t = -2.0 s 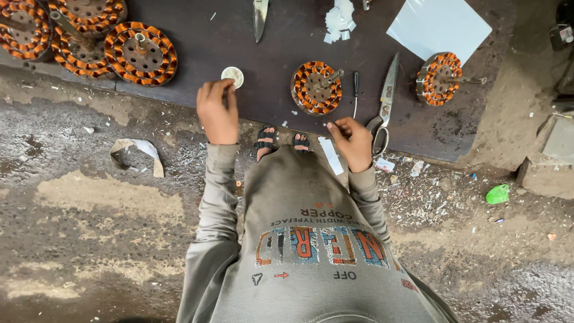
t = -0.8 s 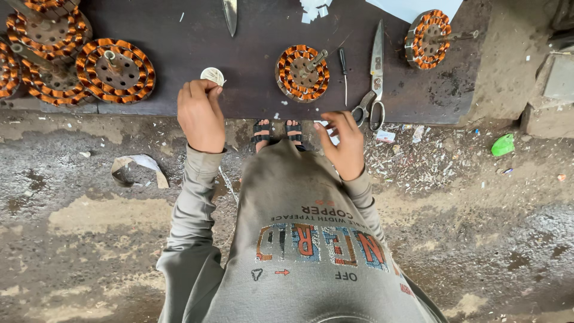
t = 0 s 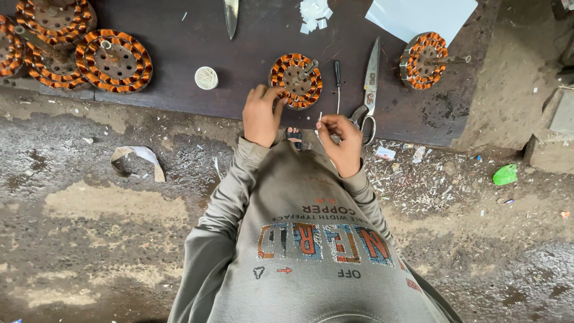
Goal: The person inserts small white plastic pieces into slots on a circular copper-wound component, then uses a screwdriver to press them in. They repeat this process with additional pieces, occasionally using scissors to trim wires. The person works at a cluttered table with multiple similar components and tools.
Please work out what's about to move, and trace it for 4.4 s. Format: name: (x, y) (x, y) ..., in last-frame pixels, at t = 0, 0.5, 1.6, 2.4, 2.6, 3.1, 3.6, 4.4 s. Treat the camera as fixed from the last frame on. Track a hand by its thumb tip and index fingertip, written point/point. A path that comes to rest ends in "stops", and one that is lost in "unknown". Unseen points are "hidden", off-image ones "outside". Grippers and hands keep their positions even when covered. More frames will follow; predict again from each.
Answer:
thin white plastic sleeve: (319, 118) (333, 118) (328, 120) (315, 116) (309, 114) (300, 111) (282, 103) (254, 89)
left hand: (285, 99)/(283, 90) (301, 115)/(303, 108) (308, 120)/(309, 112) (297, 113)/(300, 105) (299, 117)/(304, 102) (295, 110)/(299, 101) (279, 106)/(274, 87) (220, 78)/(216, 76)
right hand: (319, 125)/(323, 121) (327, 123)/(332, 117) (325, 125)/(331, 118) (314, 122)/(320, 115) (308, 118)/(312, 112) (316, 115)/(324, 114) (319, 117)/(326, 115) (348, 124)/(358, 115)

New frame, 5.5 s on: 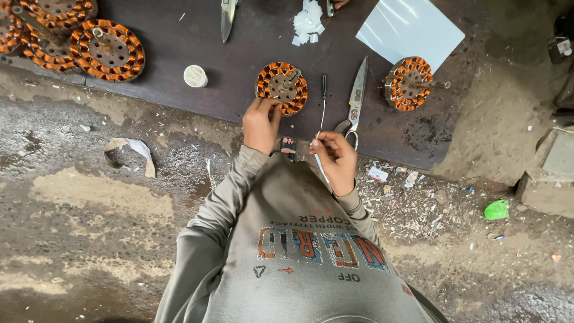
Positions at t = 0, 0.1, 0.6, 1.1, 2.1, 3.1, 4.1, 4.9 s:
thin white plastic sleeve: (317, 137) (323, 136) (330, 127) (320, 128) (313, 126) hidden hidden hidden
left hand: (280, 105)/(279, 100) (285, 107)/(285, 102) (306, 129)/(307, 122) (302, 127)/(304, 121) (296, 129)/(300, 102) (295, 124)/(291, 104) (226, 79)/(221, 82) (220, 96)/(209, 93)
right hand: (315, 143)/(318, 136) (320, 139)/(323, 133) (327, 130)/(335, 124) (319, 132)/(326, 127) (309, 130)/(317, 126) (314, 124)/(320, 125) (331, 117)/(339, 115) (312, 123)/(324, 117)

